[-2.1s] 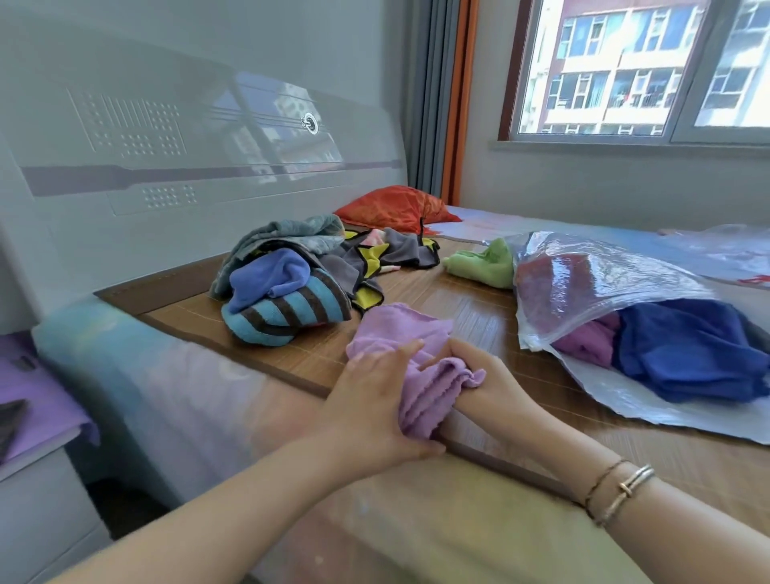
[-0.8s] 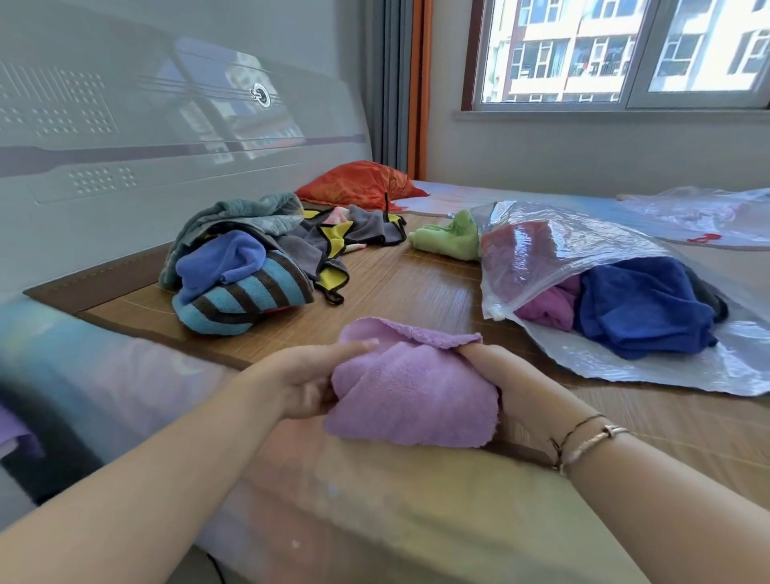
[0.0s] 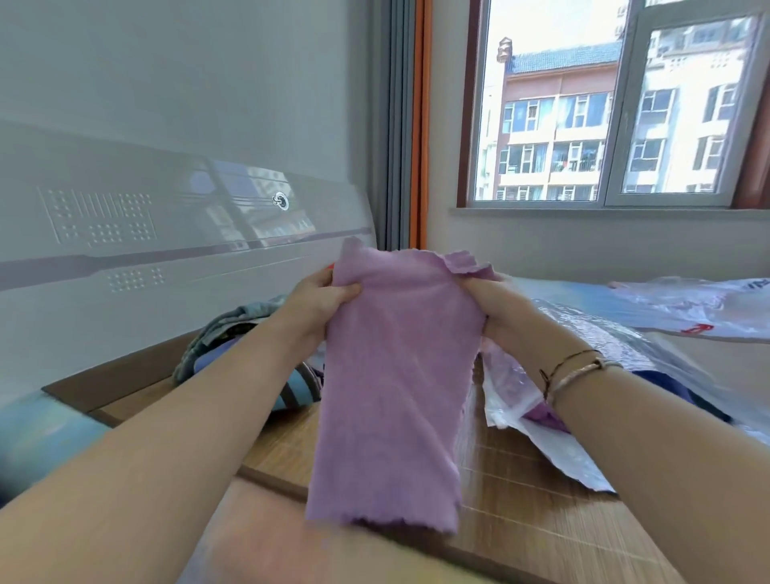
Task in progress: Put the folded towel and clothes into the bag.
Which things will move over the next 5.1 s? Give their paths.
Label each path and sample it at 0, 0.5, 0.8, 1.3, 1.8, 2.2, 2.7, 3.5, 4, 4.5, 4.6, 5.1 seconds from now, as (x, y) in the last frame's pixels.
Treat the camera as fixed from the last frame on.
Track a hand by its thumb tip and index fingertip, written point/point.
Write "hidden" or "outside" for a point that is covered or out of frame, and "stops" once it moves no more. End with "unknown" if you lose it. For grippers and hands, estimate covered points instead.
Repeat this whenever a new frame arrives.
lilac towel: (397, 379) (410, 475) (399, 457) (403, 496) (658, 490) (643, 452) (640, 427) (657, 386) (626, 399) (628, 388) (634, 387) (648, 386)
clear plastic storage bag: (590, 355) (590, 355) (590, 355) (590, 355) (590, 355) (608, 366) (606, 374) (621, 374) (606, 368) (602, 374) (606, 375) (639, 393)
left hand: (362, 288)/(367, 273) (355, 451)/(360, 453) (341, 417)/(341, 416) (376, 452)/(334, 450) (582, 478)/(564, 423) (600, 402)/(613, 391) (597, 379)/(657, 345) (617, 374)/(680, 360) (571, 388)/(635, 356) (634, 437)/(665, 427) (632, 440)/(670, 425) (635, 443)/(673, 414)
right hand: (440, 284)/(442, 281) (446, 419)/(443, 424) (436, 393)/(432, 405) (424, 465)/(444, 470) (689, 476)/(705, 461) (683, 442)/(672, 426) (698, 419)/(727, 404) (583, 389)/(590, 361) (627, 443)/(615, 399) (674, 478)/(665, 470) (702, 469)/(687, 467) outside/(761, 518)

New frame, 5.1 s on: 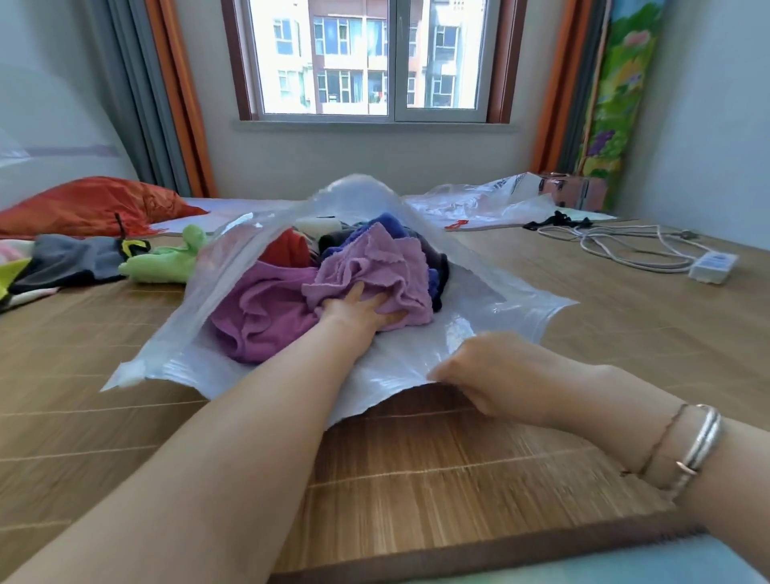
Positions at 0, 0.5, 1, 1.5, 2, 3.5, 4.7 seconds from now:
lilac towel: (375, 275) (381, 289) (394, 297) stops
blue and brown striped towel: outside outside outside outside outside hidden (318, 297)
clear plastic storage bag: (349, 283) (356, 303) (392, 259) (392, 259) (392, 259) (392, 259) (423, 281)
left hand: (373, 340)/(405, 300) (367, 349)/(406, 335) (63, 489)/(124, 510) outside outside unknown
right hand: (459, 371)/(450, 384) (454, 418)/(458, 417) outside/(173, 564) outside outside unknown

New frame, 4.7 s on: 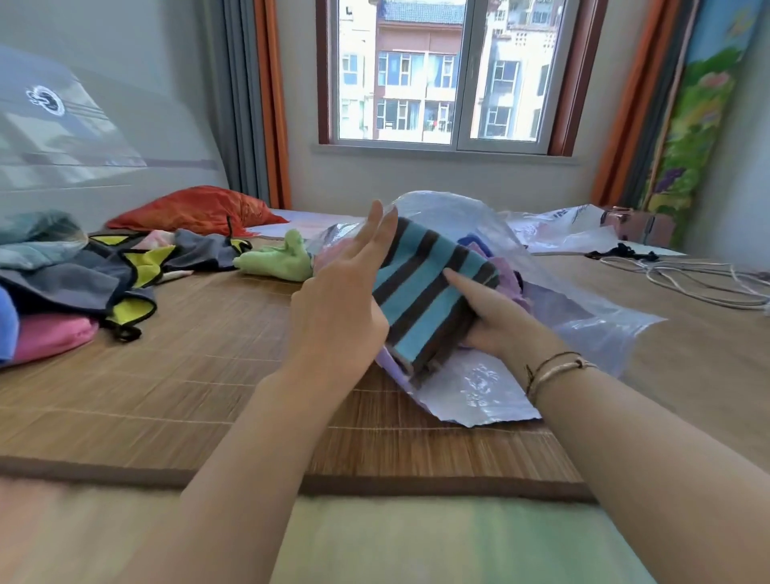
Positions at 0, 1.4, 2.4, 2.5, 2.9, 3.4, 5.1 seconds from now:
blue and brown striped towel: (423, 289) (453, 255) (429, 277) stops
periwinkle blue towel: (6, 325) (6, 325) (6, 325) (6, 325) (6, 325) outside (260, 438)
clear plastic storage bag: (487, 295) (482, 311) (452, 273) stops
left hand: (359, 292)/(399, 194) (381, 257)/(451, 207) (254, 356)/(309, 324) (151, 378)/(208, 341) outside outside outside/(58, 371)
right hand: (441, 276)/(433, 278) (393, 270)/(407, 235) (340, 365)/(344, 365) (256, 378)/(263, 376) (24, 389)/(33, 336) (1, 329)/(5, 325) (246, 355)/(198, 374)

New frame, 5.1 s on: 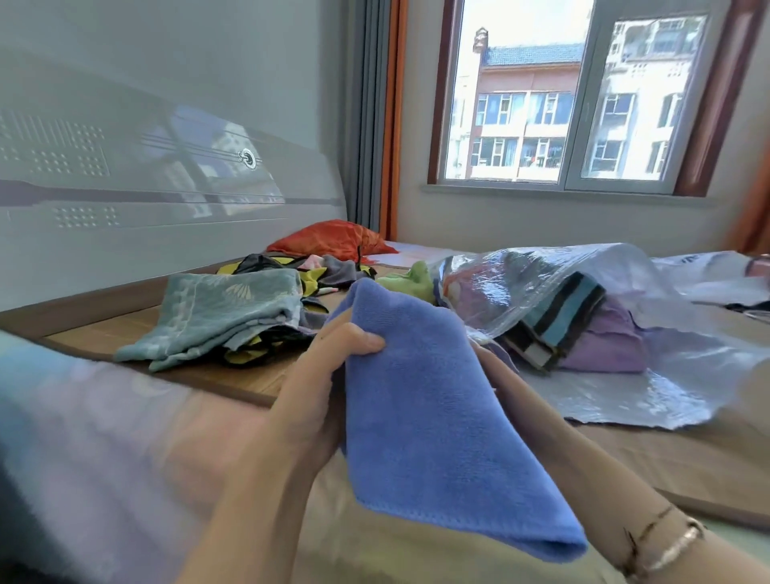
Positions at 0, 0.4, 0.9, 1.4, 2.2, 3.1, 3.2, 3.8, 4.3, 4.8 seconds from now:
periwinkle blue towel: (433, 415) (501, 454) (514, 400) (645, 410) (592, 345) (602, 339) (605, 329) (564, 315) (578, 311) (578, 311)
bright pink towel: (324, 369) (324, 369) (324, 369) (324, 369) (324, 369) (324, 369) (324, 369) (324, 369) (324, 369) (365, 376)
clear plastic storage bag: (584, 319) (584, 319) (584, 319) (584, 319) (584, 319) (642, 309) (635, 307) (595, 300) (567, 301) (567, 301)
left hand: (393, 354)/(408, 332) (502, 377)/(512, 358) (483, 315)/(466, 306) (646, 378)/(574, 273) (555, 291)/(580, 289) (626, 287)/(651, 289) (629, 281)/(656, 281) (587, 257)/(603, 268) (474, 311)/(515, 293) (328, 368)/(306, 359)
right hand: (442, 349)/(413, 357) (567, 361)/(522, 362) (591, 343)/(572, 346) (711, 367)/(709, 337) (627, 306)/(626, 303) (564, 358)/(599, 306) (548, 343)/(591, 294) (537, 327)/(568, 284) (545, 342)/(559, 319) (390, 369)/(403, 331)

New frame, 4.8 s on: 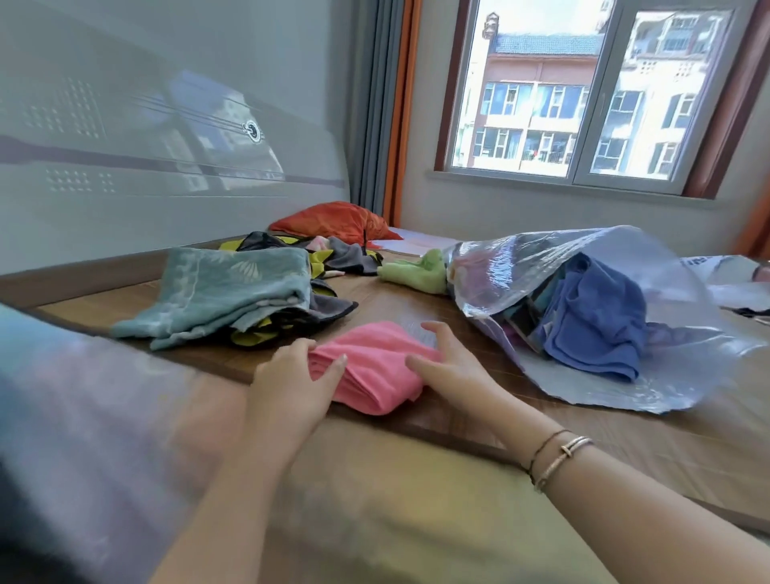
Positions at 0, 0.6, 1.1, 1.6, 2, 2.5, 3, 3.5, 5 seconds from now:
bright pink towel: (371, 365) (407, 382) (562, 420) (574, 340) (501, 318) (503, 300) (483, 303) (505, 316) (505, 316)
gray-green floral checked towel: (223, 291) (223, 291) (223, 291) (223, 291) (223, 291) (223, 291) (223, 291) (223, 291) (337, 303)
clear plastic storage bag: (584, 307) (584, 307) (584, 307) (584, 307) (572, 300) (572, 309) (565, 310) (593, 313) (593, 313)
gray cloth with yellow backing: (315, 313) (315, 313) (315, 313) (315, 313) (315, 313) (315, 313) (315, 313) (315, 313) (385, 376)
left hand: (341, 356)/(315, 345) (377, 361)/(360, 330) (570, 392)/(557, 367) (514, 316)/(517, 292) (486, 313)/(497, 261) (481, 324)/(497, 279) (455, 318)/(473, 279) (375, 343)/(403, 327) (374, 318)/(346, 274)
right hand: (406, 359)/(419, 320) (435, 377)/(423, 356) (635, 408)/(588, 352) (617, 324)/(615, 311) (512, 282)/(521, 256) (480, 338)/(470, 300) (464, 319)/(458, 285) (421, 340)/(421, 346) (374, 257)/(379, 257)

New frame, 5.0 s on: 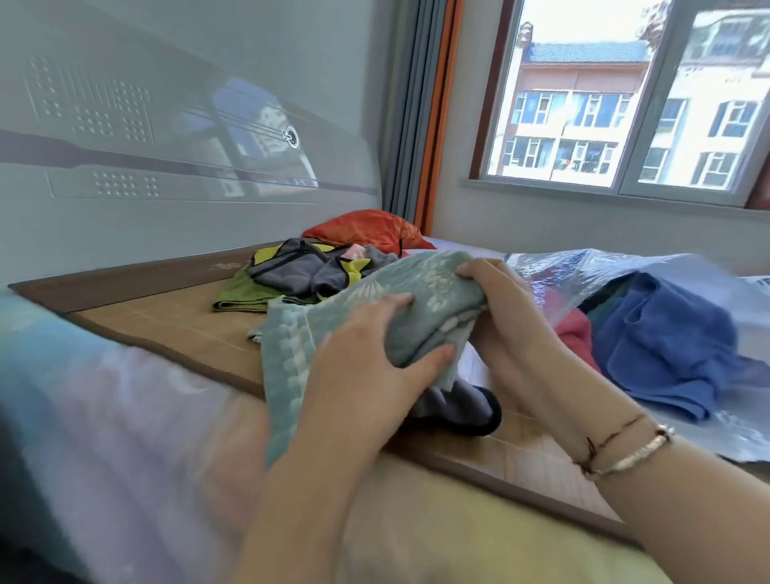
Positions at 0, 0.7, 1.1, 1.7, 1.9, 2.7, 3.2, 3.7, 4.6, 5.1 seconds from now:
gray-green floral checked towel: (379, 313) (524, 378) (517, 374) (482, 347) (506, 357) (497, 303) (628, 304) outside (616, 428) (595, 385)
clear plastic storage bag: (644, 325) (644, 325) (644, 325) (644, 325) (644, 325) (644, 325) (644, 325) (644, 325) (674, 307) (676, 317)
gray cloth with yellow backing: (451, 407) hidden hidden hidden hidden hidden (640, 413) stops
left hand: (461, 347)/(422, 289) (595, 289)/(615, 289) outside (613, 13)/outside (486, 150)/(513, 147) (523, 52)/(531, 82) unknown
right hand: (451, 270)/(456, 270) (723, 445)/(734, 433) outside outside/(705, 262) (682, 221)/(655, 234) (709, 235)/(694, 251) outside outside (635, 323)/(621, 316) (600, 295)/(610, 278)

